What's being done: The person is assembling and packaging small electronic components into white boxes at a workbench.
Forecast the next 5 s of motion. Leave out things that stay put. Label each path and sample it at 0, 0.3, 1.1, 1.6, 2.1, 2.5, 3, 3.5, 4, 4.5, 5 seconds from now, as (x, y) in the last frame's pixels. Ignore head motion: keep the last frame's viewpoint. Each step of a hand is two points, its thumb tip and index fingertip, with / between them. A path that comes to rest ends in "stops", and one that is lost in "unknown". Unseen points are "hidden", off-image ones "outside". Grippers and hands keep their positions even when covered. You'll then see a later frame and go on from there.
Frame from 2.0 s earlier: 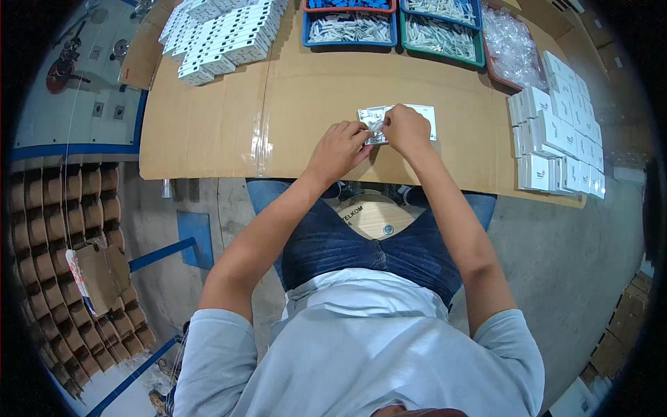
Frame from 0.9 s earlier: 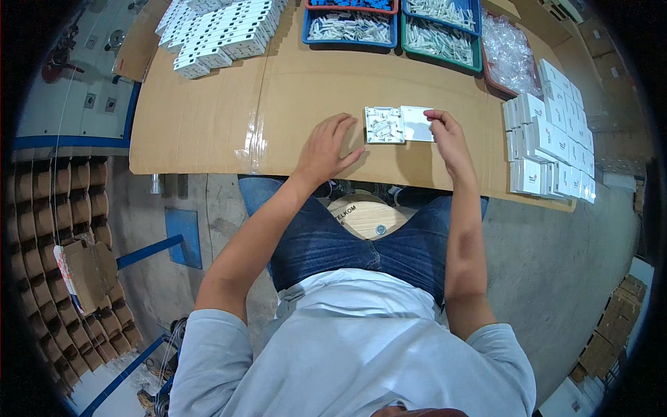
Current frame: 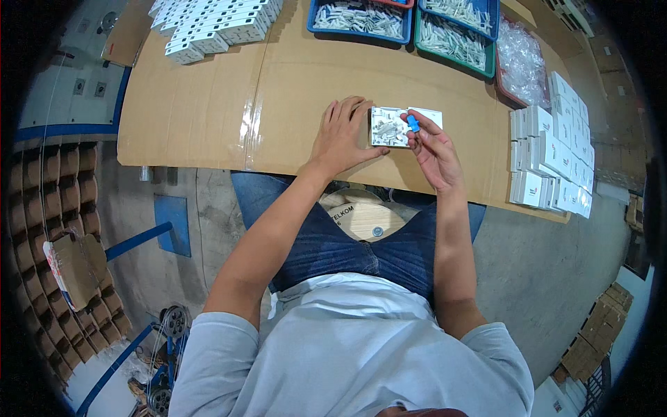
white plastic box base: (389, 126) (389, 126) (389, 126) (389, 126) (389, 126) (389, 126) (389, 126) (389, 126) (389, 126) (389, 126) (369, 141)
white square box lid: (427, 125) (427, 125) (427, 125) (427, 125) (427, 125) (427, 125) (427, 125) (427, 125) (427, 125) (432, 124) (473, 146)
small blue connector: (413, 124) (398, 112) (377, 112) (376, 113) (375, 111) (375, 111) (375, 111) (375, 111) (375, 111) (375, 111) (380, 124)
left hand: (383, 149)/(371, 103) (383, 149)/(370, 104) (385, 148)/(371, 105) (384, 149)/(370, 105) (380, 148)/(369, 106) (384, 147)/(371, 104) (381, 146)/(366, 106) (383, 144)/(368, 103) (383, 148)/(367, 107) (383, 146)/(368, 102) (341, 128)/(374, 108)
right hand: (423, 128)/(411, 112) (402, 120)/(403, 104) (380, 121)/(379, 106) (380, 121)/(379, 107) (381, 126)/(376, 111) (393, 98)/(397, 81) (379, 71)/(403, 48) (408, 93)/(410, 79) (422, 79)/(427, 71) (432, 129)/(442, 126) (472, 131)/(455, 108)

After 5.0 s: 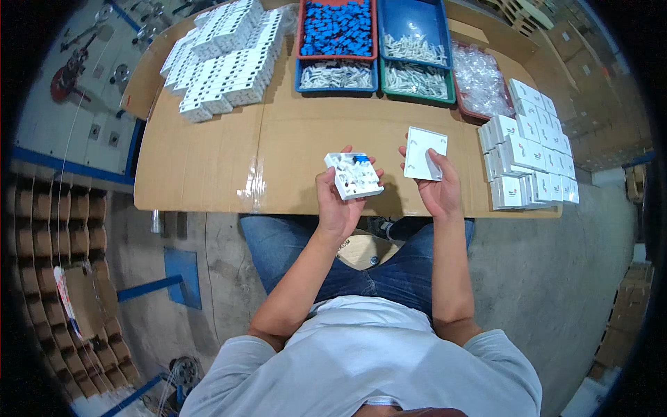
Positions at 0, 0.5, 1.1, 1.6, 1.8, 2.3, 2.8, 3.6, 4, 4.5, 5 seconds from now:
white plastic box base: (353, 175) (360, 182) (359, 190) stops
white square box lid: (425, 154) (438, 167) (416, 164) (413, 175) (411, 177) (378, 188) (356, 196) (350, 194) stops
small blue connector: (361, 160) (376, 170) (382, 190) (375, 195) (375, 195) (373, 197) hidden hidden hidden hidden hidden
left hand: (329, 165)/(354, 148) (335, 169)/(363, 155) (326, 173)/(362, 157) (318, 172)/(356, 158) (321, 172)/(358, 159) (325, 172)/(363, 155) (329, 178)/(357, 155) (338, 191)/(353, 152) (337, 193)/(356, 152) (340, 191)/(356, 152) (339, 183)/(361, 160)
right hand: (435, 149)/(420, 135) (450, 163)/(439, 144) (448, 159)/(419, 138) (443, 163)/(415, 139) (443, 164)/(412, 140) (373, 204)/(391, 157) (351, 217)/(366, 171) (351, 227)/(364, 177) (355, 228)/(369, 176) (355, 227)/(366, 174) (352, 220)/(363, 171)

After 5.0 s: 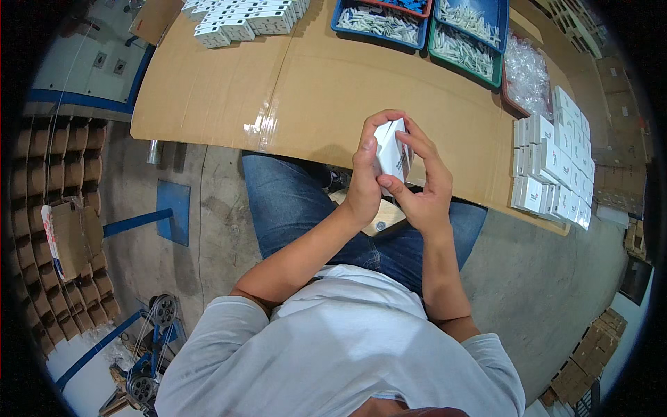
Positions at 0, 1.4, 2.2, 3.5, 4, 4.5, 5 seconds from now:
white plastic box base: (385, 146) (395, 168) stops
left hand: (372, 135)/(399, 116) (363, 130)/(406, 128) (354, 134)/(409, 132) (358, 127)/(401, 126) (361, 132)/(402, 133) (357, 133)/(408, 132) (367, 135)/(406, 136)
right hand: (377, 181)/(399, 128) (408, 143)/(402, 139) (405, 156)/(395, 141) (401, 151)/(392, 134) (404, 155)/(393, 139) (416, 150)/(398, 139) (415, 154)/(397, 140)

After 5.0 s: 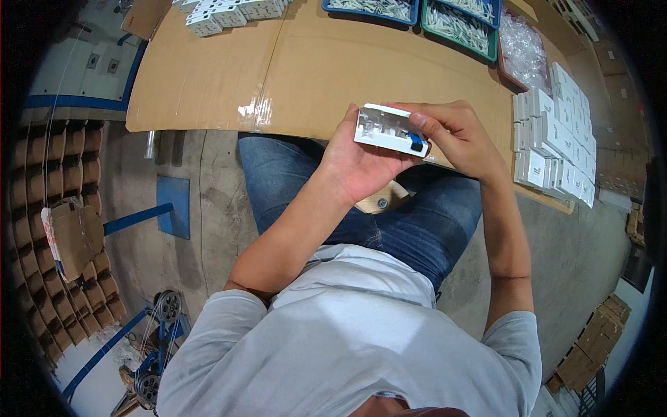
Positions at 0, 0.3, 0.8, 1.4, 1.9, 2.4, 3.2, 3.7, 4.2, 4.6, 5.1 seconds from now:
white plastic box base: (391, 137) (389, 141) (385, 138) (391, 120) (392, 122) (389, 122) (368, 117) (364, 113) (393, 110) (404, 109) (416, 104)
white square box lid: (393, 115) (390, 120) (387, 120) (402, 129) (401, 124) (398, 124) (379, 121) (376, 119) (407, 115) (405, 118) (422, 118)
left hand: (362, 105)/(402, 103) (351, 105)/(406, 101) (347, 90)/(404, 95) (399, 130)/(398, 86) (408, 135)/(396, 91) (376, 130)/(388, 90) (335, 107)/(370, 87) (347, 106)/(366, 75) (401, 116)/(394, 84) (396, 110)/(387, 81) (405, 130)/(391, 89)
right hand: (412, 118)/(392, 106) (405, 130)/(388, 115) (409, 143)/(389, 117) (420, 123)/(434, 88) (392, 180)/(406, 97) (393, 171)/(399, 101) (376, 167)/(383, 100) (374, 167)/(376, 103) (412, 153)/(399, 108) (414, 148)/(429, 91) (413, 129)/(440, 105)

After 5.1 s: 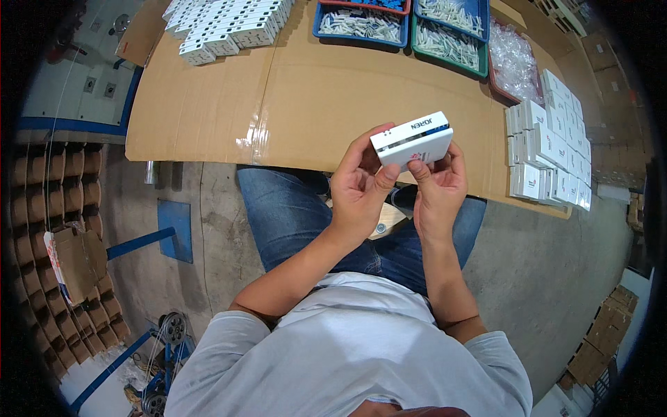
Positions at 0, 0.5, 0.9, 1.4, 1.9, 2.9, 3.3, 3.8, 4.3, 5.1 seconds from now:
white plastic box base: (410, 137) (401, 144) (393, 156) (393, 157) (387, 171) (402, 193) (406, 198) (410, 202) (409, 164) (397, 180)
white square box lid: (416, 150) (404, 159) (378, 154) (396, 145) (388, 159) (403, 176) (408, 183) (411, 187) (418, 156) (396, 194)
small blue connector: hidden hidden (398, 128) (419, 154) (415, 172) (434, 194) (439, 200) (442, 204) (436, 184) (366, 182)
left hand: (399, 167)/(384, 125) (370, 154)/(376, 130) (365, 129)/(391, 140) (359, 173)/(372, 124) (372, 177)/(369, 148) (381, 191)/(388, 166) (390, 197)/(395, 165) (388, 197)/(401, 175) (382, 170)/(348, 126) (385, 202)/(388, 165)
right hand: (407, 161)/(434, 133) (403, 169)/(440, 136) (366, 203)/(413, 120) (402, 175)/(413, 145) (397, 189)/(403, 152) (409, 201)/(417, 166) (405, 215)/(417, 175) (408, 222)/(420, 179) (397, 186)/(422, 154) (399, 207)/(416, 164)

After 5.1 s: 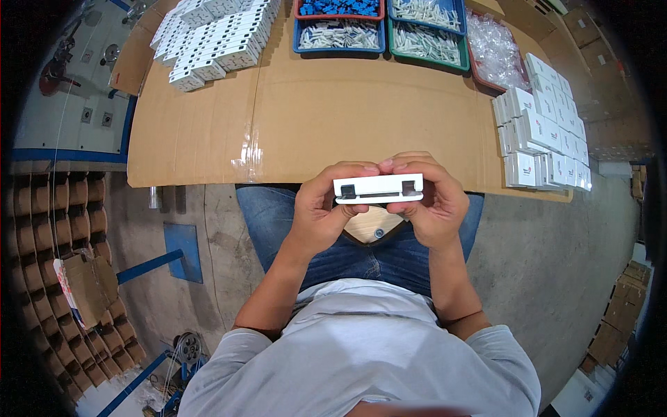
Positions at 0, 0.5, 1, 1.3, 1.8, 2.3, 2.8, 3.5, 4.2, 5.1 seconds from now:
white plastic box base: (378, 186) (386, 182) (384, 184) (382, 183) (382, 182) (387, 181) (374, 169) (374, 167) (391, 151) (303, 98)
white square box lid: (378, 199) (387, 197) (384, 198) (381, 197) (381, 195) (387, 192) (378, 183) (376, 182) (386, 156) (304, 89)
small blue connector: (348, 191) (355, 186) (354, 187) (352, 187) (352, 184) (361, 184) (394, 158) (388, 152) hidden hidden
left hand: (369, 209)/(368, 172) (373, 206)/(369, 168) (370, 208)/(367, 171) (365, 204)/(363, 171) (367, 201)/(364, 170) (374, 203)/(366, 162) (375, 192)/(366, 158) (369, 180)/(365, 155) (354, 158)/(377, 141) (258, 133)/(246, 124)
right hand: (382, 212)/(394, 168) (387, 211)/(403, 172) (386, 213)/(402, 173) (381, 211)/(396, 170) (379, 210)/(395, 172) (391, 202)/(399, 169) (390, 186)/(397, 146) (386, 179)/(394, 148) (383, 153)/(384, 140) (308, 95)/(313, 84)

